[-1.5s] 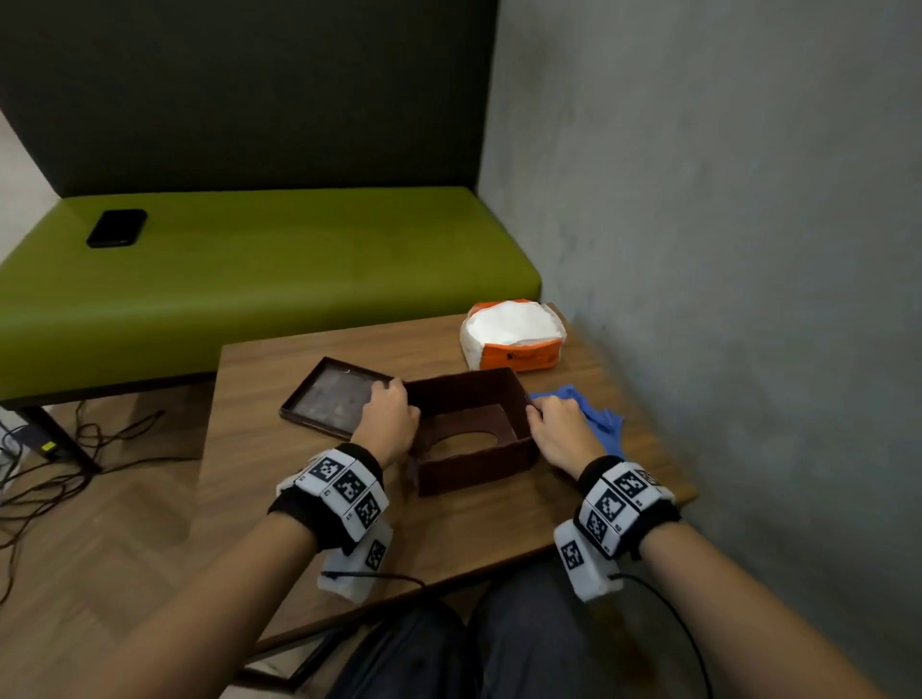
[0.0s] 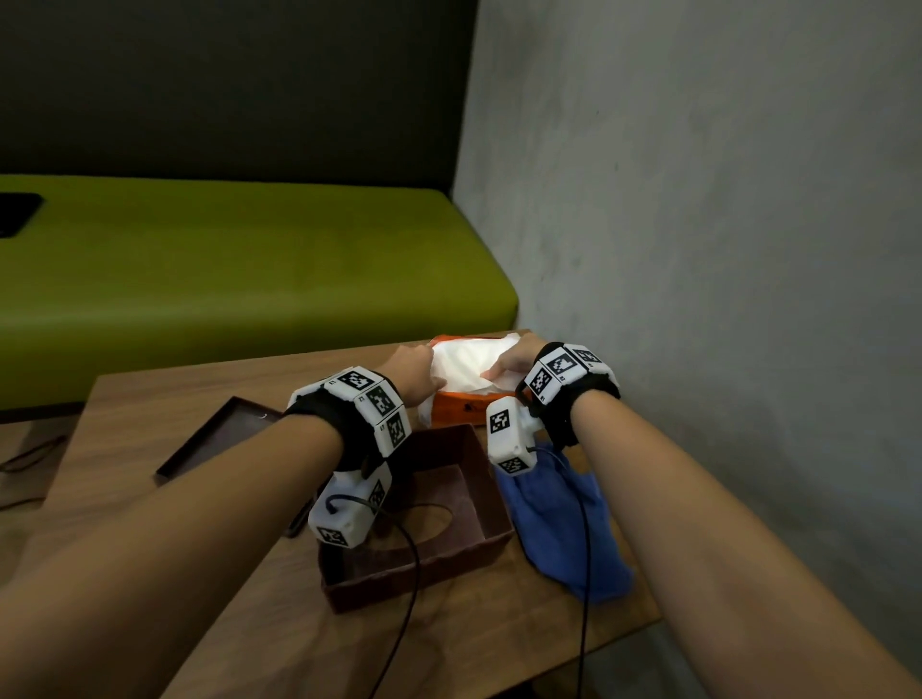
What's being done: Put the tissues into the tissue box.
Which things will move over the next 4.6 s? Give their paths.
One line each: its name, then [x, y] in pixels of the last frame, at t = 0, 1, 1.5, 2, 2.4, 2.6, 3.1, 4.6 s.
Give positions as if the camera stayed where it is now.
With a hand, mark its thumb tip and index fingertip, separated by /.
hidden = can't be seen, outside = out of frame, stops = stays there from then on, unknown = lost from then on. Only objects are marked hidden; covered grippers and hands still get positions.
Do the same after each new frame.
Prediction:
stack of white tissues: [470, 363] [478, 356] [481, 348] [492, 323] [433, 370] [428, 361] [435, 375] [425, 450]
left hand: [443, 378]/[425, 366] [430, 377]/[426, 368] [430, 361]/[426, 362] [392, 281]/[441, 334] [411, 345]/[435, 371] [384, 335]/[438, 380] [406, 349]/[437, 380] [369, 413]/[355, 403]
right hand: [484, 377]/[514, 350] [482, 353]/[505, 341] [485, 338]/[502, 331] [523, 307]/[534, 291] [466, 338]/[476, 310] [466, 323]/[467, 295] [474, 348]/[480, 329] [476, 407]/[473, 403]

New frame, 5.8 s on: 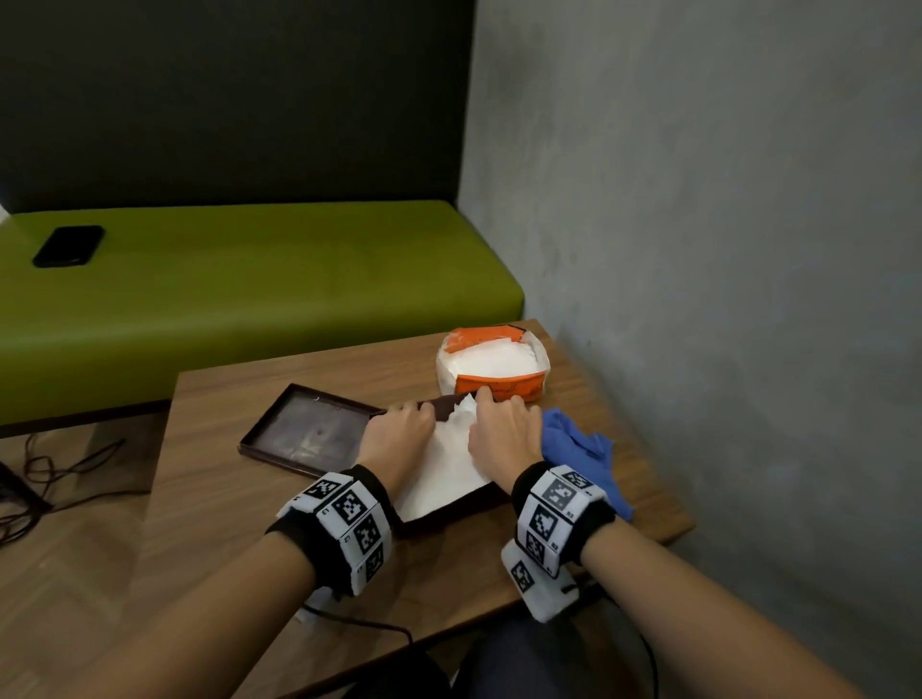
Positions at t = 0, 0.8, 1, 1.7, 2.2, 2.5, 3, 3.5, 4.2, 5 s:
stack of white tissues: [445, 463] [461, 451] [452, 456] [451, 456] [446, 456] [461, 455] [448, 466] stops
left hand: [426, 421]/[426, 411] [441, 484]/[461, 444] [431, 456]/[458, 434] [427, 473]/[435, 437] [417, 468]/[422, 426] [418, 475]/[433, 435] [471, 391]/[458, 332] [461, 385]/[443, 383] stops
right hand: [480, 418]/[477, 401] [502, 443]/[480, 438] [482, 430]/[459, 422] [489, 430]/[467, 419] [481, 432]/[465, 422] [491, 421]/[485, 413] [508, 353]/[525, 348] [491, 364]/[519, 360] [492, 369]/[519, 357] [497, 365]/[513, 341]

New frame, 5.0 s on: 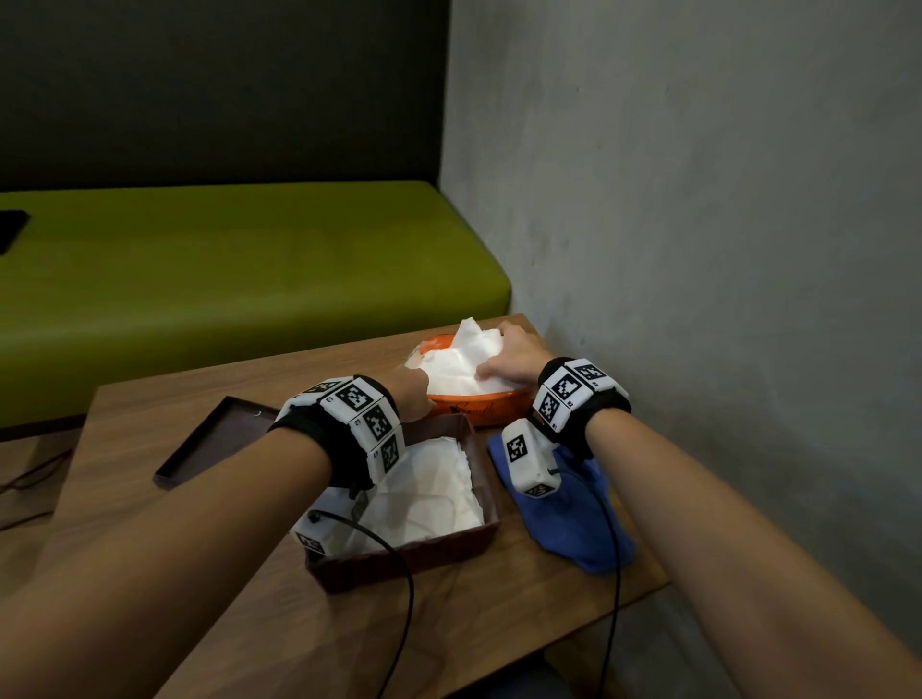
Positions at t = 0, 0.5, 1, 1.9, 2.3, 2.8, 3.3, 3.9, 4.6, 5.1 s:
stack of white tissues: [465, 363] [476, 363] [481, 331] [396, 425] [390, 480] [404, 489] [390, 494] [420, 489] [395, 499] [397, 495]
left hand: [438, 399]/[412, 394] [438, 396]/[412, 391] [438, 392]/[424, 382] [378, 396]/[378, 382] [346, 433]/[330, 428] [403, 468]/[383, 414] [385, 522]/[383, 435] [435, 518]/[428, 424] [418, 461]/[404, 391] [400, 492]/[407, 421]
right hand: [476, 371]/[495, 341] [470, 364]/[483, 339] [512, 322]/[524, 307] [457, 375]/[483, 364] [459, 426]/[467, 411] [445, 433]/[445, 397] [424, 514]/[417, 442] [466, 431]/[466, 427] [456, 422]/[458, 422] [468, 439]/[453, 423]

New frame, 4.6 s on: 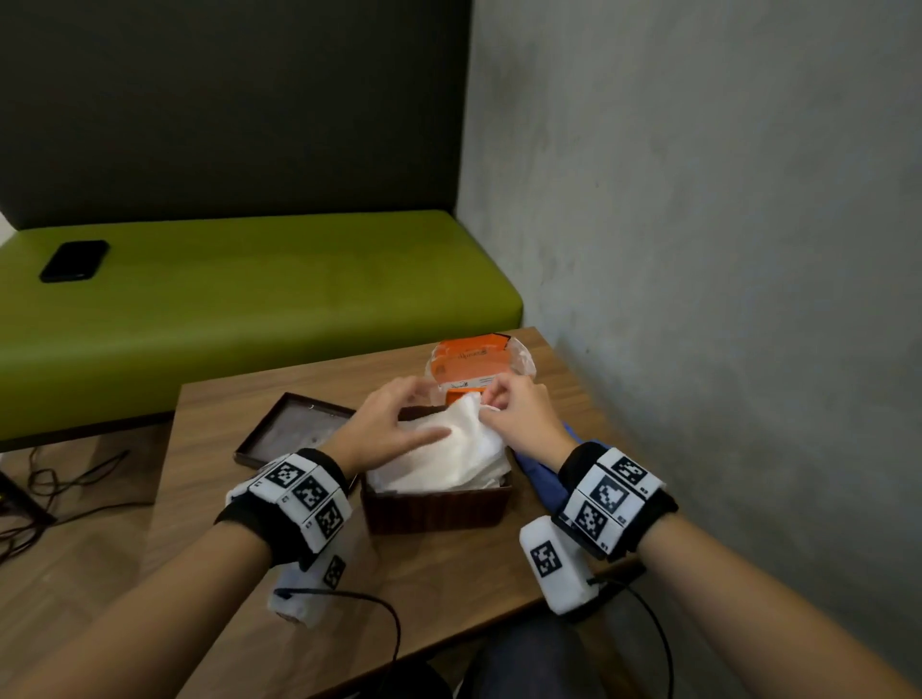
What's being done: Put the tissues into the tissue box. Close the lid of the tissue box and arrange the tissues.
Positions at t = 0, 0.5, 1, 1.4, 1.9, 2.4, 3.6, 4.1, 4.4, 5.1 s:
flat dark brown lid: [294, 432] [294, 432] [294, 432] [294, 432] [294, 432] [294, 432] [306, 439] [333, 359] [360, 326] [435, 436]
stack of white tissues: [447, 450] [448, 449] [445, 452] [439, 446] [447, 450] [444, 450] [425, 453] [450, 442] [451, 442] hidden
left hand: [456, 434]/[442, 383] [442, 458]/[445, 405] [425, 481]/[439, 439] [468, 471]/[478, 413] [458, 468]/[464, 415] [442, 483]/[430, 422] [364, 461]/[352, 457] [322, 361]/[316, 379] [338, 314]/[346, 335] [427, 496]/[392, 384]
right hand: [484, 407]/[486, 406] [493, 422]/[480, 409] [488, 454]/[488, 459] [467, 441]/[452, 410] [465, 442]/[454, 413] [483, 450]/[466, 448] [475, 449]/[462, 445] [379, 481]/[359, 433] [376, 463]/[386, 379] [468, 494]/[444, 395]

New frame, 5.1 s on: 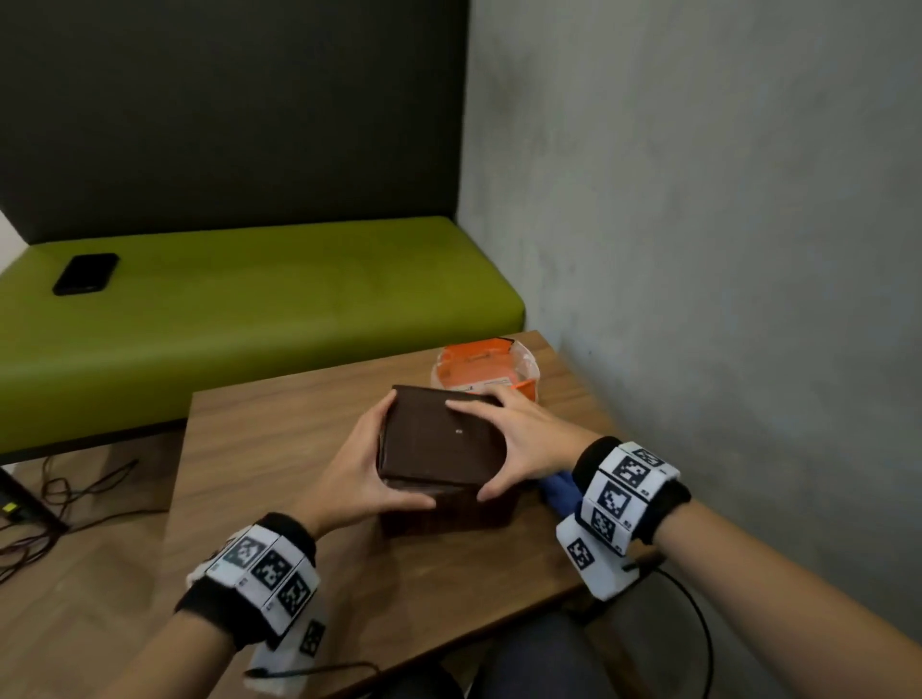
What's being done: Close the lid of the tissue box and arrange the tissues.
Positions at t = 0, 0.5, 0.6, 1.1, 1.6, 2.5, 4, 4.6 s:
brown woven tissue box: [449, 493] [449, 493] [449, 493] [449, 493] [448, 484] [453, 466] stops
left hand: [437, 497]/[400, 388] [406, 501]/[370, 397] [406, 501]/[368, 396] [415, 502]/[391, 386] [433, 460]/[402, 392] [404, 430]/[410, 442] [431, 414]/[431, 409] [429, 415]/[431, 404]
right hand: [476, 495]/[451, 398] [469, 495]/[436, 410] [470, 496]/[438, 409] [466, 502]/[431, 417] [446, 476]/[443, 398] [509, 439]/[517, 404] [480, 412]/[482, 414] [482, 423]/[487, 411]

